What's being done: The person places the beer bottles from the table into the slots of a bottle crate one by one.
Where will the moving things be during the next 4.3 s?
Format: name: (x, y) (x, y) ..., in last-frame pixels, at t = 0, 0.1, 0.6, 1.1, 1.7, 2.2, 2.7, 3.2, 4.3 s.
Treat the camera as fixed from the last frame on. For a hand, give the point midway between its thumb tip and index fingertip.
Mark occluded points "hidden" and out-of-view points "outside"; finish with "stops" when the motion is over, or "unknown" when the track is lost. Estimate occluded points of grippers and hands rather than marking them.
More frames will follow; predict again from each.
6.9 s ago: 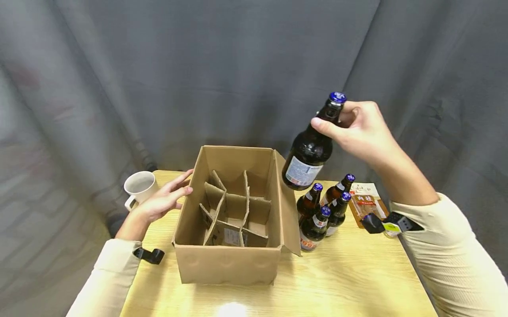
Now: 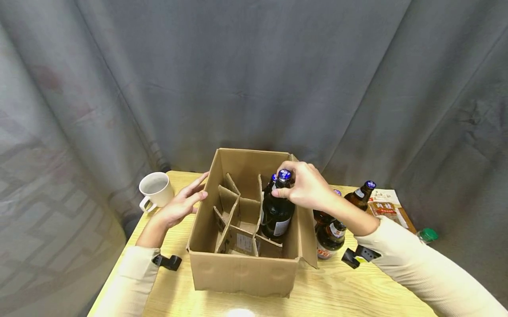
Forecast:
brown beer bottle with blue cap: (277, 210) (276, 214) (272, 227) stops
brown beer bottle with blue cap: (329, 238) (329, 238) (329, 238) (329, 238) (329, 238) (329, 238) (340, 241) (339, 240) (327, 177)
right hand: (278, 188) (277, 193) (278, 214) (273, 217) (294, 214) (341, 225) (339, 226) (341, 227) (340, 136)

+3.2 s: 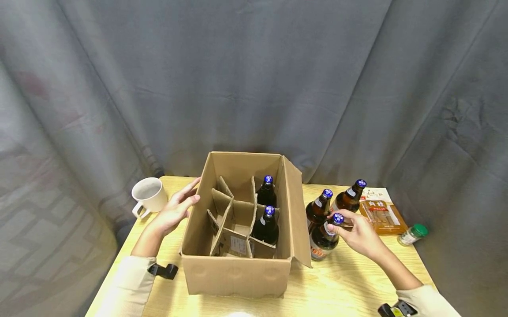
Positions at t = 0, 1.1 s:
brown beer bottle with blue cap: (324, 238) (302, 176)
right hand: (333, 225) (325, 137)

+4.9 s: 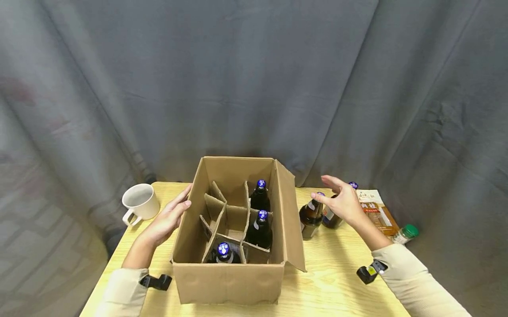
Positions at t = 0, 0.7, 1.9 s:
brown beer bottle with blue cap: (310, 217) (309, 217) (320, 164)
right hand: (321, 186) (319, 204) (334, 124)

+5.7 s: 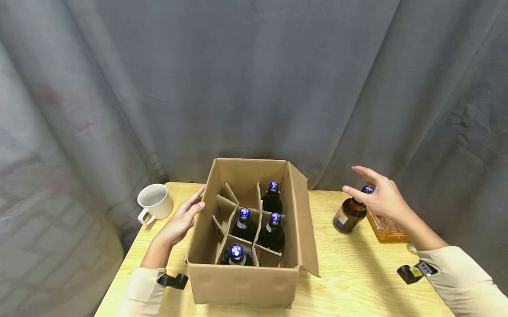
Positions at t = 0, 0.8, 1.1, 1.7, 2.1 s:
brown beer bottle with blue cap: (351, 212) (351, 212) (350, 212) (363, 197) (370, 184)
right hand: (354, 178) (366, 193) (367, 193) (381, 173) (390, 153)

